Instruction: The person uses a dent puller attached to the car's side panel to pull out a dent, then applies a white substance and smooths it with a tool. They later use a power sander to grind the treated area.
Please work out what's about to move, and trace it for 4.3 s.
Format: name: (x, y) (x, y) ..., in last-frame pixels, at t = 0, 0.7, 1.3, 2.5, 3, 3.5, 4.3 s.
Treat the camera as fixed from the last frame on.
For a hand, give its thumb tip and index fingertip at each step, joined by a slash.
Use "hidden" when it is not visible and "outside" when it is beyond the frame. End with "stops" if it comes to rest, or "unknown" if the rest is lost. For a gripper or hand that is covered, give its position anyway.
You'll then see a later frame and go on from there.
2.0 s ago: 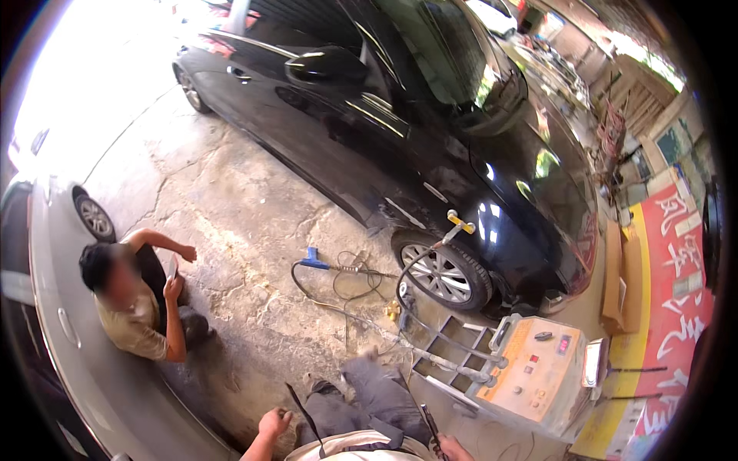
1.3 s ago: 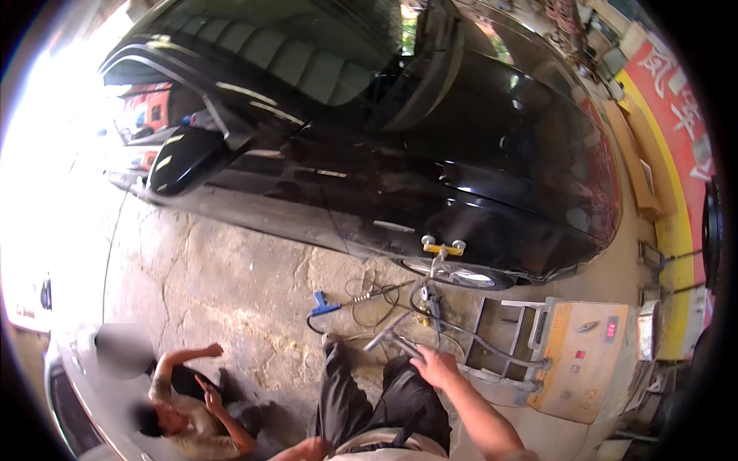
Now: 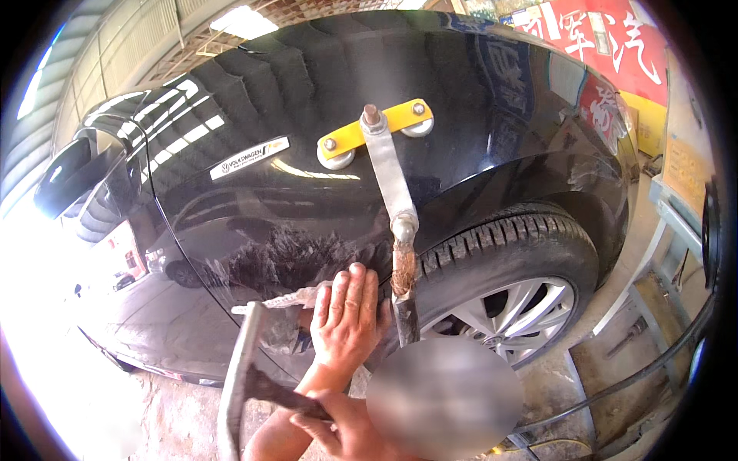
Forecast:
long-headed metal body hammer: (251, 383) (340, 387) (338, 391) (337, 383) (328, 396) (341, 393) (372, 380)
left hand: (381, 303)/(367, 274) (341, 346)/(305, 328) (345, 346)/(304, 327) (348, 347)/(307, 330) stops
right hand: (299, 420)/(313, 408) (341, 402)/(354, 391) (344, 393)/(353, 389) (335, 387)/(347, 387) (327, 396)/(340, 394) (336, 396)/(347, 392) (359, 385)/(361, 385)

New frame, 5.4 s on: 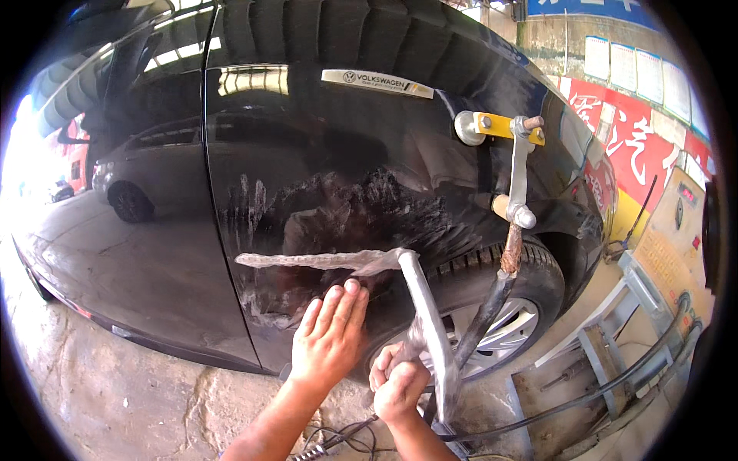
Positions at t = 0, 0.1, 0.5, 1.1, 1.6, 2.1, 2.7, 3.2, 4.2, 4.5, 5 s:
long-headed metal body hammer: (429, 335) (427, 350) (440, 360) (433, 345) (422, 346) (443, 366) (429, 365) (399, 360) (387, 358) (393, 351) (411, 377)
left hand: (360, 329)/(354, 292) (359, 331)/(354, 294) (361, 334)/(361, 295) (355, 331)/(363, 298) (358, 333)/(363, 298) (414, 287)/(432, 243) (356, 332)/(353, 299) (348, 338)/(355, 307) (342, 341)/(349, 312) (346, 342)/(350, 312) (347, 348)/(345, 312)
right hand: (404, 370)/(382, 364) (403, 380)/(382, 371) (413, 386)/(384, 373) (406, 372)/(381, 369) (400, 373)/(377, 365) (421, 392)/(395, 369) (407, 393)/(383, 370) (386, 383)/(366, 375) (358, 375)/(355, 367) (361, 372)/(359, 361) (387, 382)/(367, 376)

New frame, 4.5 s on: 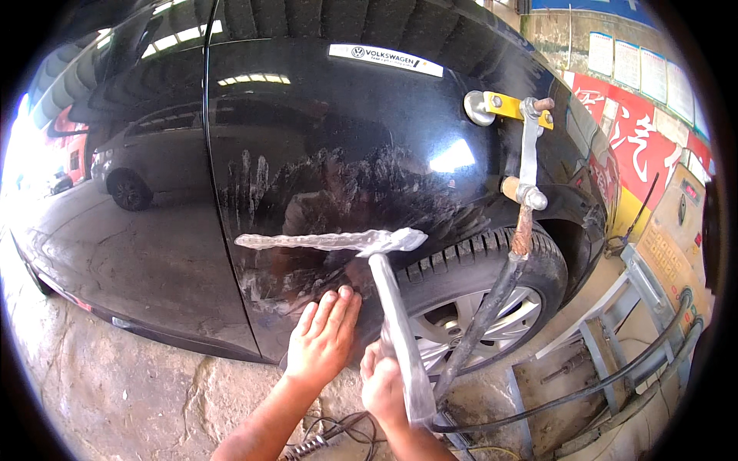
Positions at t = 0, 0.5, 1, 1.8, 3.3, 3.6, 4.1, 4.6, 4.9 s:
long-headed metal body hammer: (398, 339) (416, 366) (423, 371) (329, 373) (334, 387) (337, 383) (341, 386) (345, 360) (359, 357)
left hand: (349, 330)/(353, 299) (350, 336)/(349, 298) (351, 335)/(346, 297) (338, 317)/(306, 281) (326, 322)/(285, 291) (324, 320)/(285, 290) (323, 322)/(280, 290) (319, 319)/(275, 289) (299, 315)/(271, 289)
right hand: (365, 361)/(362, 349) (393, 371)/(371, 365) (408, 397)/(375, 372) (346, 383)/(333, 375) (352, 385)/(350, 382) (351, 375)/(352, 377) (358, 382)/(359, 379) (369, 366)/(368, 371) (377, 364)/(373, 373)

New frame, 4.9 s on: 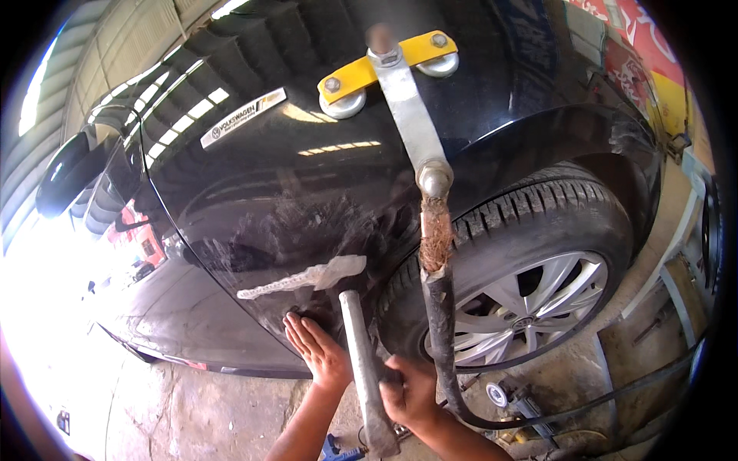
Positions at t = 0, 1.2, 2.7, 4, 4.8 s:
long-headed metal body hammer: (367, 370) (343, 374) (344, 394) (409, 374) (421, 356)
left hand: (339, 332)/(302, 317) (369, 342)/(332, 320) (377, 348)/(335, 323) (390, 318)/(349, 286) (388, 343)/(376, 316)
right hand: (380, 376)/(388, 383) (350, 389)/(361, 382) (352, 397)/(366, 390) (391, 389)/(402, 379) (399, 381)/(405, 377)

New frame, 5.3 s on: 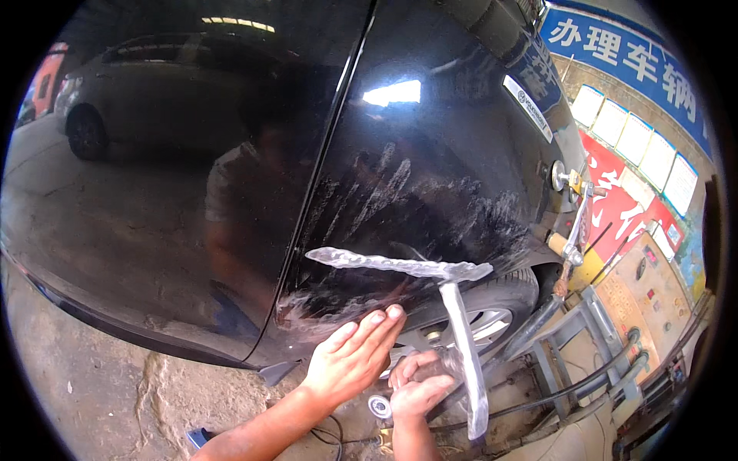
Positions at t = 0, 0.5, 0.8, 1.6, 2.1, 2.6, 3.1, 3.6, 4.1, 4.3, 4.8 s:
long-headed metal body hammer: (461, 357) (448, 370) (401, 372) (367, 376) (370, 402) (385, 390) (396, 376) (392, 365) (409, 382) stops
left hand: (380, 346)/(397, 315) (358, 345)/(378, 319) (336, 352)/(350, 328) (318, 354)/(317, 323) (314, 354)/(305, 319) (319, 357)/(303, 320) (320, 356)/(306, 322) (327, 358)/(315, 321) (386, 335)/(387, 290) (357, 342)/(365, 307) (353, 349)/(356, 315)
right hand: (454, 393)/(409, 373) (436, 400)/(402, 382) (399, 389)/(378, 375) (366, 384)/(359, 377) (367, 391)/(369, 383) (393, 387)/(379, 377) (404, 378)/(389, 375) (402, 372)/(375, 373) (403, 386)/(386, 386) (397, 384)/(385, 383) (411, 377)/(382, 379)

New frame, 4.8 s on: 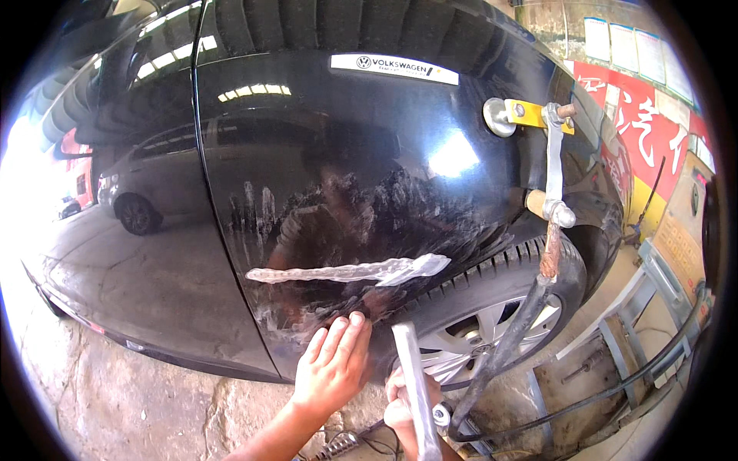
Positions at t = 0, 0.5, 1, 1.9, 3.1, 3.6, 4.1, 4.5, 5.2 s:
long-headed metal body hammer: (415, 393) (413, 377) (507, 379) (502, 356) (420, 380) (443, 413) (422, 400) (421, 377) (441, 402)
left hand: (366, 358)/(358, 324) (364, 356)/(361, 322) (457, 286)/(479, 245) (371, 352)/(382, 323) (357, 363)/(371, 336) (359, 364)/(364, 339) (358, 365)/(361, 340) stops
right hand: (409, 383)/(394, 387) (414, 378)/(398, 377) (482, 404)/(448, 372) (473, 382)/(444, 356) (401, 394)/(393, 395) (425, 423)/(399, 398) (390, 389)/(390, 392) (393, 385)/(393, 389) (418, 396)/(402, 394)

